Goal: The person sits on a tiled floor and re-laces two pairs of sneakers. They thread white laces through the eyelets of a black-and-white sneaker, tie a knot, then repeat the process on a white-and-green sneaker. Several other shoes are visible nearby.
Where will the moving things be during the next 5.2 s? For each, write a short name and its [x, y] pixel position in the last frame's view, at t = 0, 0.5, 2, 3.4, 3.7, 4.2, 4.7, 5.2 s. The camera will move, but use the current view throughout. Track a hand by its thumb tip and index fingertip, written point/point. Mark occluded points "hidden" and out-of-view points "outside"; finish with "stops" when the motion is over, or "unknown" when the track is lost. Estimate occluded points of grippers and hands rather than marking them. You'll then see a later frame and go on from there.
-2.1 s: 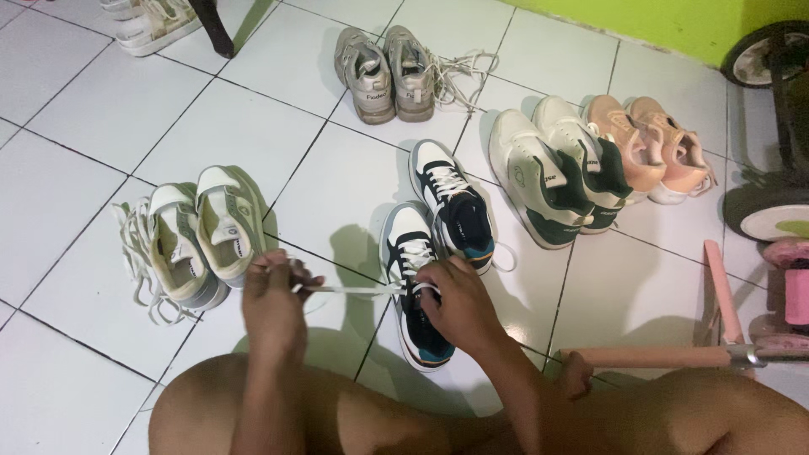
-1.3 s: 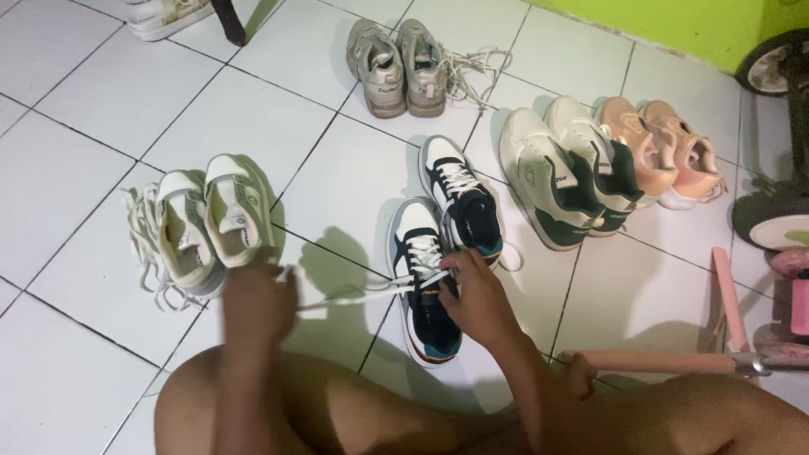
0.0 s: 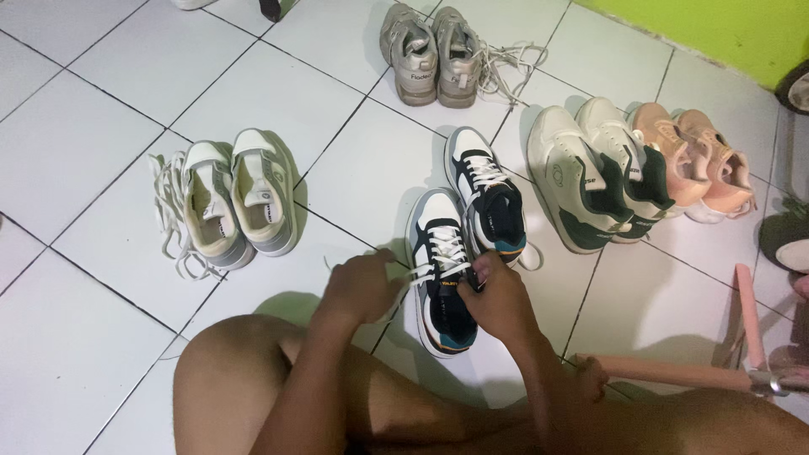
white shoelace: [432, 265] [441, 256] [441, 249] [449, 253] [449, 253] [448, 252] [447, 252] [470, 258]
left hand: [398, 278]/[390, 260] [427, 260]/[418, 270] [444, 250]/[444, 250] [455, 278]/[450, 271] [455, 276]/[458, 264] [454, 275]/[462, 261] [456, 274]/[455, 254] [444, 285]/[449, 271]
right hand: [459, 285]/[476, 267] [451, 299]/[469, 250] [453, 274]/[452, 268] [471, 290]/[469, 274] [472, 288]/[471, 270] [468, 289]/[470, 273] [479, 271]/[475, 275] [663, 222]/[626, 224]

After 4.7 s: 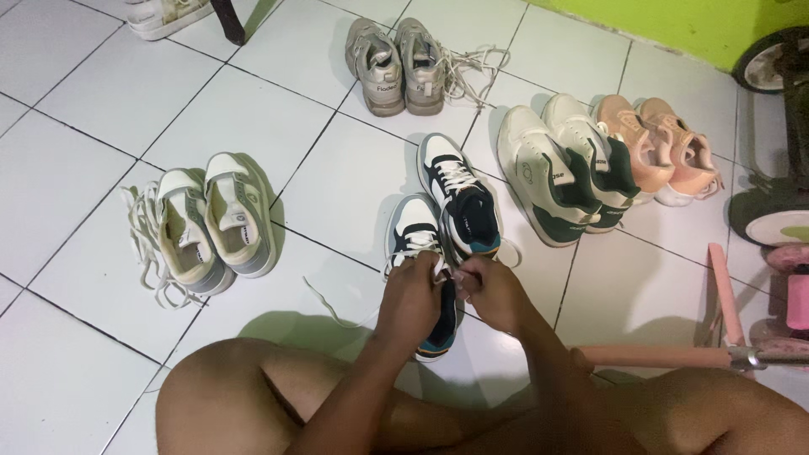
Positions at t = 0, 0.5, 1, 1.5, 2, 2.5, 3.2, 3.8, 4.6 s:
black-and-white sneaker: [423, 277] [422, 275] [421, 274] [391, 253] [395, 246] stops
black-and-white sneaker: [460, 196] [460, 196] [460, 196] [460, 196] [459, 202] [468, 210] stops
white shoelace: [431, 258] [452, 262] [449, 263] [402, 238] [396, 227] stops
white shoelace: [455, 176] [455, 176] [455, 176] [455, 176] [455, 176] [470, 192] [477, 186] [469, 184] [485, 176]
left hand: [438, 279]/[436, 259] [427, 291]/[432, 277] [419, 276]/[422, 269] [390, 252]/[395, 244] [454, 217]/[447, 199] [456, 225]/[449, 224] [436, 189]/[408, 153] [464, 193]/[458, 198] [477, 177]/[476, 169]
right hand: [462, 274]/[460, 278] [635, 212]/[599, 217] [631, 210]/[601, 213] [469, 255]/[467, 257] [491, 202]/[493, 201] [527, 209]/[521, 211] [528, 198]/[536, 164] [495, 191]/[493, 195] [473, 197]/[467, 194]

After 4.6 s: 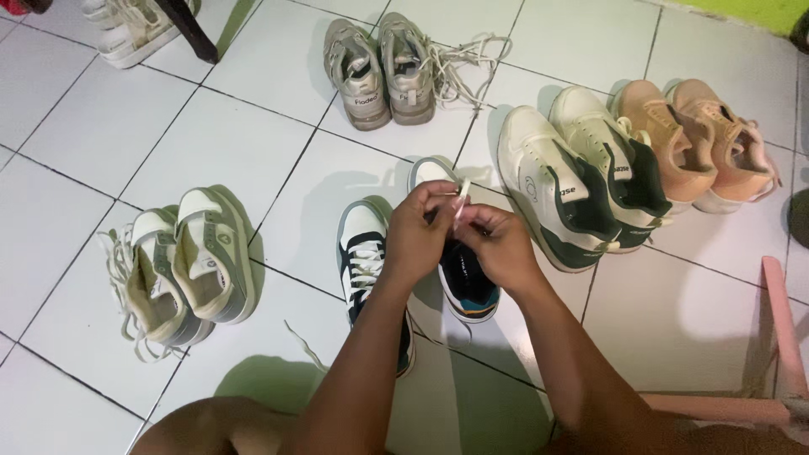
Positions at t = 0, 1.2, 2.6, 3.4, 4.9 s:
white shoelace: [460, 205] [459, 219] [452, 220] [458, 213] [452, 224]
left hand: [453, 204]/[454, 192] [447, 220]/[447, 217] [427, 221]/[418, 241] [452, 217]/[460, 207] [449, 228]/[442, 229]
right hand: [454, 226]/[448, 220] [482, 219]/[481, 218] [491, 201]/[487, 212] [463, 216]/[458, 206] [444, 232]/[457, 229]

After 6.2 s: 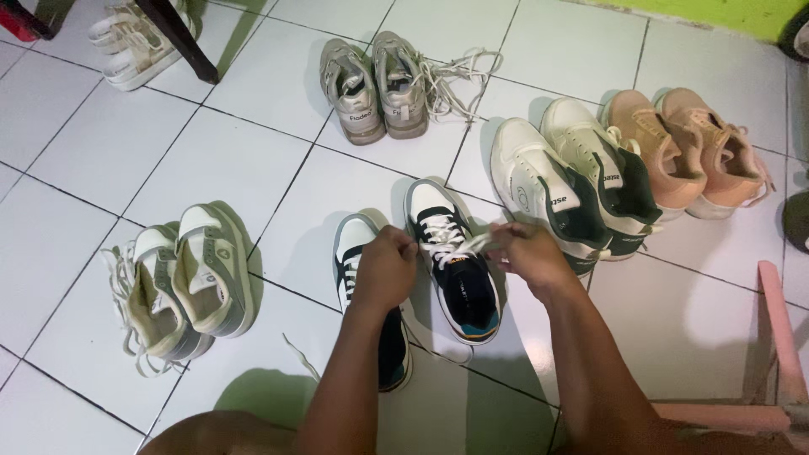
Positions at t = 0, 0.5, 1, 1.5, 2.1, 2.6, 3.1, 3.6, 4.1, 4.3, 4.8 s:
white shoelace: [353, 279] [353, 279] [353, 279] [353, 279] [342, 296] [327, 304] [341, 299] [344, 296] [345, 298] [344, 296] [345, 286]
left hand: [411, 245]/[408, 240] [425, 259]/[420, 255] [411, 233]/[413, 209] [333, 321]/[339, 287] [337, 313]/[328, 322] [314, 295]/[314, 314] [347, 306]/[333, 335] [348, 288]/[347, 288] [349, 282]/[350, 279] [352, 281]/[354, 278] [366, 288]/[370, 274]
right hand: [494, 233]/[491, 234] [490, 253]/[485, 248] [498, 216]/[491, 200] [461, 241]/[451, 230] [400, 318]/[400, 301] [404, 297]/[409, 299] [385, 303]/[406, 323] [391, 297]/[403, 282] [396, 302]/[412, 292] [394, 301]/[402, 289] [377, 299]/[380, 278]

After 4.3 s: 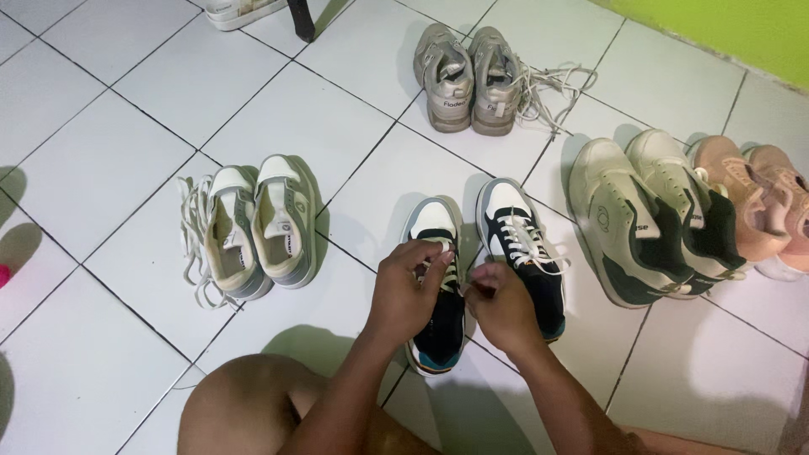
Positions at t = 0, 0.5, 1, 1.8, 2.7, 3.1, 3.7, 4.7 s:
left hand: [448, 257]/[446, 254] [460, 266]/[463, 254] [456, 261]/[458, 253] [454, 263]/[456, 257] [454, 258]/[454, 248] [442, 278]/[450, 263] [423, 275]/[431, 265] [421, 276]/[426, 270]
right hand: [465, 286]/[472, 276] [454, 280]/[460, 261] [465, 287]/[471, 277] [461, 286]/[472, 286] [442, 273]/[435, 263] [450, 265]/[448, 264] [427, 287]/[441, 289] [445, 286]/[445, 278]

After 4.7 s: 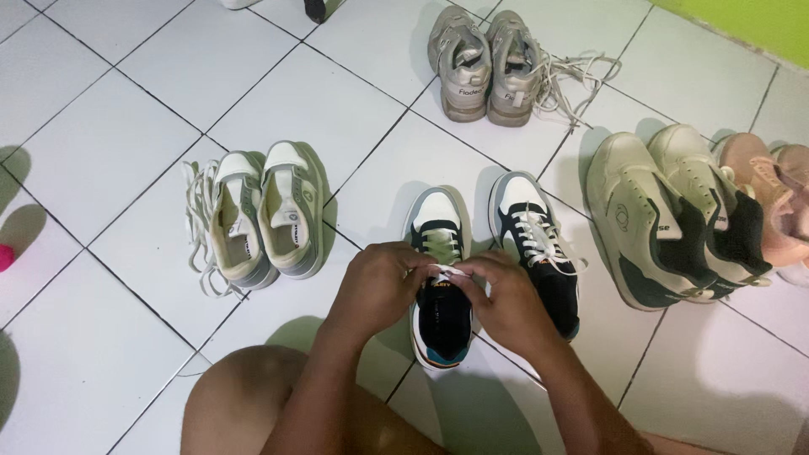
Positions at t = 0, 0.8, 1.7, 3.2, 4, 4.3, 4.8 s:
left hand: [431, 271]/[435, 264] [408, 290]/[399, 275] [408, 276]/[406, 275] [433, 251]/[451, 253] [444, 268]/[429, 248] [449, 267]/[441, 268] [441, 261]/[434, 265]
right hand: [456, 281]/[456, 273] [488, 264]/[491, 244] [473, 286]/[471, 279] [471, 259]/[457, 250] [453, 271]/[443, 260] [458, 258]/[453, 259] [445, 279]/[445, 273]

